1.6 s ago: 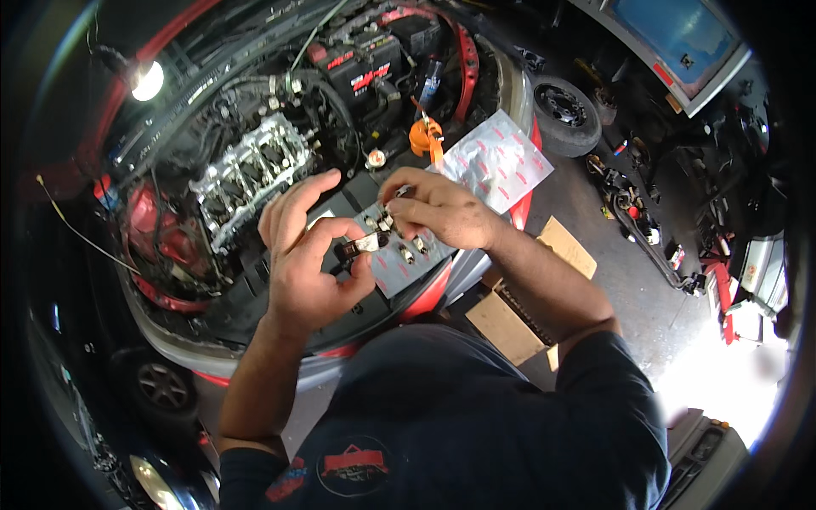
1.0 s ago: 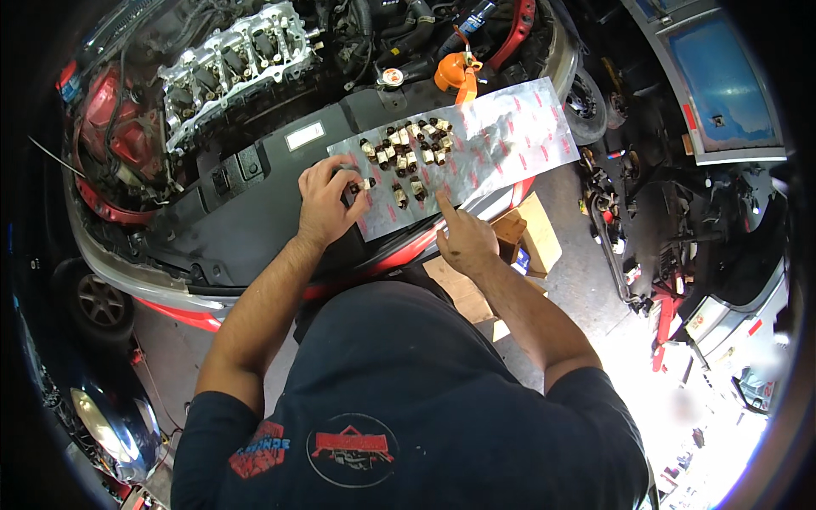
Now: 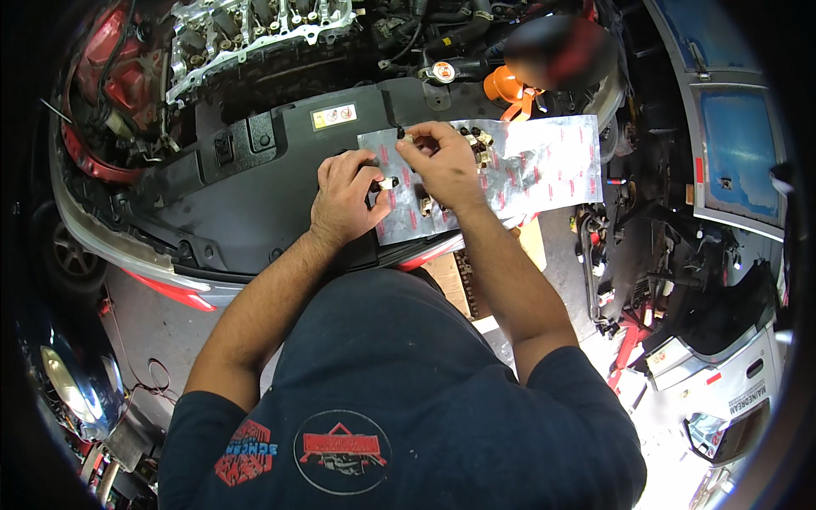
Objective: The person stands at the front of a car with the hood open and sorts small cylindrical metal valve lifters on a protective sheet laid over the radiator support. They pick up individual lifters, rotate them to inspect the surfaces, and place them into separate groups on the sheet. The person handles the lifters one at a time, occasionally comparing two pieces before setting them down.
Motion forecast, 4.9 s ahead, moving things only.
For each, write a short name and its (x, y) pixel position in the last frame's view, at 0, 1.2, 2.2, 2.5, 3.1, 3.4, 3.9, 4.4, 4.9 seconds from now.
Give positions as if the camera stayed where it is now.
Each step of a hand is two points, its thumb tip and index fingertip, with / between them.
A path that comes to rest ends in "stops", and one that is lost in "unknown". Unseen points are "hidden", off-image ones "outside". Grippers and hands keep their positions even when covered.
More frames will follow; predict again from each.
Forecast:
metal rocker arm with tape label: (407, 138) (477, 193) (466, 180) (450, 162) (392, 142) (384, 152) (382, 147) stops
right hand: (399, 145)/(406, 139) (441, 215)/(489, 180) (440, 190)/(479, 180) (433, 173)/(464, 158) (390, 151)/(393, 130) (389, 155)/(387, 142) (389, 142)/(385, 128) (389, 156)/(388, 139) (391, 136)/(388, 129)

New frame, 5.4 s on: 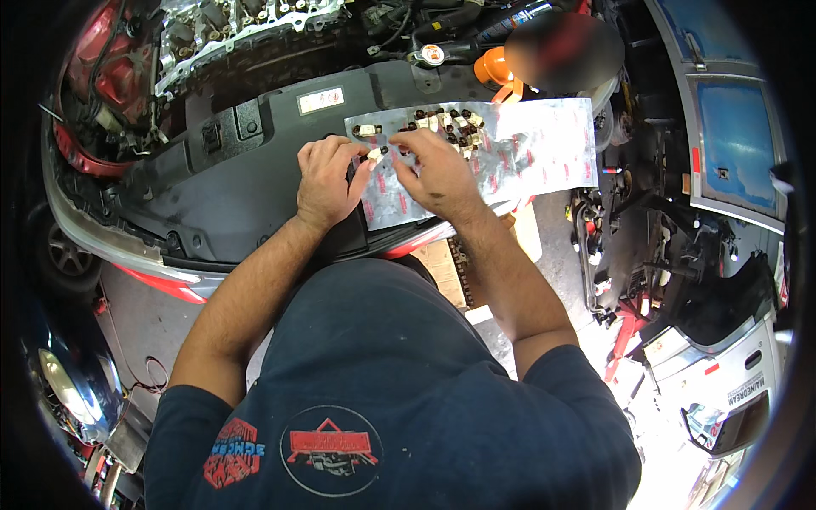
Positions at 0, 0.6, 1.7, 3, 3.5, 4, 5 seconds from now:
metal rocker arm with tape label: (405, 141) (405, 141) (403, 150) (438, 167) (463, 185) (446, 249) (439, 283)
left hand: (370, 167)/(364, 151) (364, 160)/(359, 140) (372, 162)/(357, 140) (366, 163)/(356, 139) (376, 183)/(361, 142) (397, 250)/(402, 226) (394, 280)/(408, 229)
right hand: (396, 164)/(395, 139) (419, 151)/(424, 130) (396, 156)/(406, 139) (423, 180)/(438, 138) (444, 194)/(465, 158) (448, 272)/(447, 212) (416, 327)/(459, 269)

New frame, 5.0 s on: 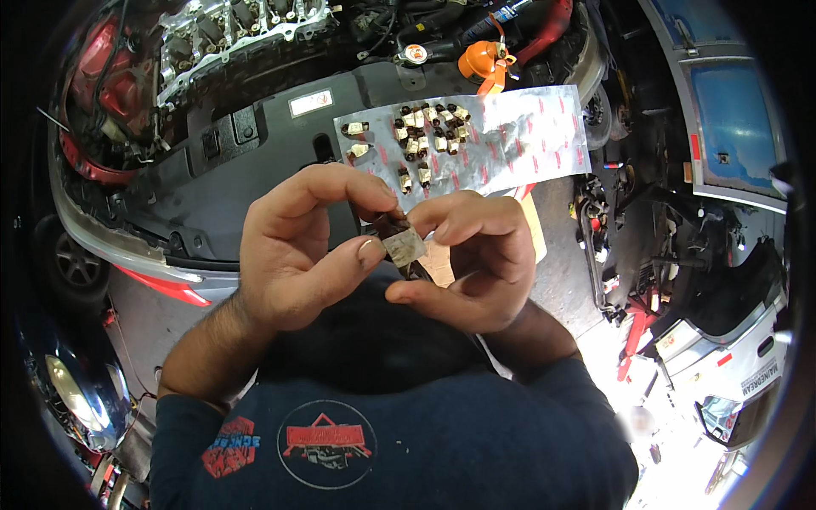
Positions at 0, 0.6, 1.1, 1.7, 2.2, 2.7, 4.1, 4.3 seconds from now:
metal rocker arm with tape label: (403, 246) (400, 231) (400, 209) (387, 143) (378, 140) stops
metal rocker arm with tape label: (402, 131) (402, 131) (402, 131) (402, 131) (402, 131) (402, 131) (423, 162) (417, 172)
left hand: (364, 251)/(376, 200) (393, 258)/(399, 182) (390, 245)/(382, 156) (297, 204)/(284, 169) (300, 210)/(288, 175) (300, 209)/(290, 176) (297, 213)/(290, 183) (297, 212)/(289, 183)
right hand: (390, 300)/(426, 235) (382, 272)/(419, 213) (384, 247)/(414, 187) (384, 158)/(388, 135) (400, 149)/(403, 124) (401, 139)/(421, 138) (454, 145)/(428, 194) (438, 151)/(431, 204)

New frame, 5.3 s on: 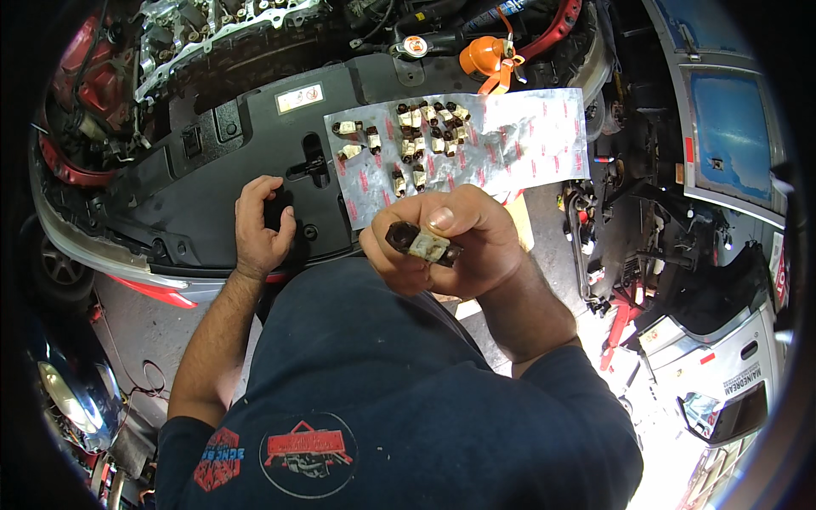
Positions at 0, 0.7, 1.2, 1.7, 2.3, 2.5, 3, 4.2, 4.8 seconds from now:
metal rocker arm with tape label: (426, 245) (418, 243) (411, 246) (413, 245) (410, 189) (391, 176) (368, 164) stops
metal rocker arm with tape label: (399, 182) (399, 182) (399, 182) (399, 182) hidden hidden hidden (423, 178) (405, 194)
right hand: (442, 207)/(393, 261) (428, 201)/(418, 262) (426, 212)/(403, 262) (425, 207)/(409, 262) (413, 181)/(405, 196) (391, 185)/(403, 184) (372, 166)/(383, 161) (435, 170)/(417, 175) (399, 199)/(405, 198)

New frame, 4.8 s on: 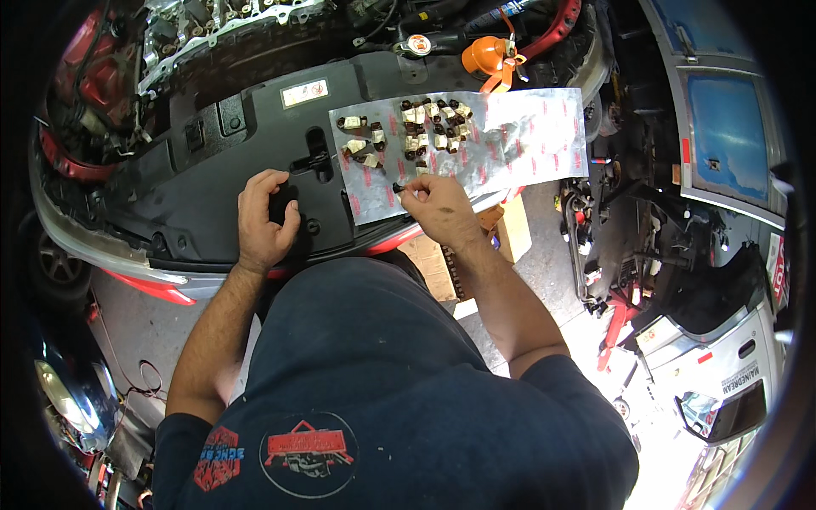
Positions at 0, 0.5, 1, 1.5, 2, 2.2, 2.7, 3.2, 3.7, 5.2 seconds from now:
metal rocker arm with tape label: (422, 170) (422, 170) (425, 172) (447, 176) (444, 186) (444, 195) (434, 184) (436, 180) hidden hidden
metal rocker arm with stained tape label: (412, 144) (412, 144) (412, 144) (412, 144) (412, 144) (412, 144) (412, 144) (412, 144) (412, 145) (446, 173)
right hand: (402, 195)/(407, 194) (414, 187)/(419, 190) (425, 174)/(436, 169) (449, 170)/(449, 185) (444, 175)/(433, 189) (445, 180)/(430, 195) (435, 181)/(439, 192) (440, 178)/(450, 183) (403, 149)/(419, 143) (457, 157)/(429, 159)

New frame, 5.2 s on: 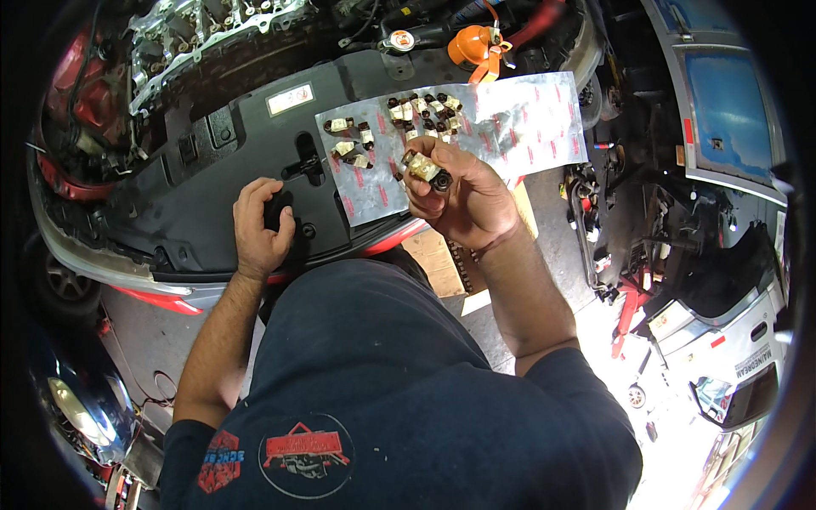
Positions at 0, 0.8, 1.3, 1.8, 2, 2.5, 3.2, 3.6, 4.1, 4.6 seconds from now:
metal rocker arm with stained tape label: (426, 170) (443, 221) (444, 230) (432, 218) (412, 229) (407, 257) (429, 269) (453, 319) (445, 326) (449, 270)
left hand: (282, 210)/(277, 184) (282, 210)/(276, 184) (281, 210)/(276, 185) (281, 205)/(272, 177) (301, 201)/(287, 146) (392, 261)/(367, 144) (383, 285)/(380, 196) (412, 324)/(396, 328) (409, 334)/(383, 331) (391, 287)/(374, 261)
right hand: (441, 152)/(413, 156) (423, 192)/(410, 214) (416, 203)/(405, 222) (417, 191)/(399, 206) (399, 195)/(383, 212) (390, 220)/(371, 233) (409, 229)/(385, 245) (417, 297)/(411, 308) (414, 308)/(411, 318) (436, 238)/(412, 242)

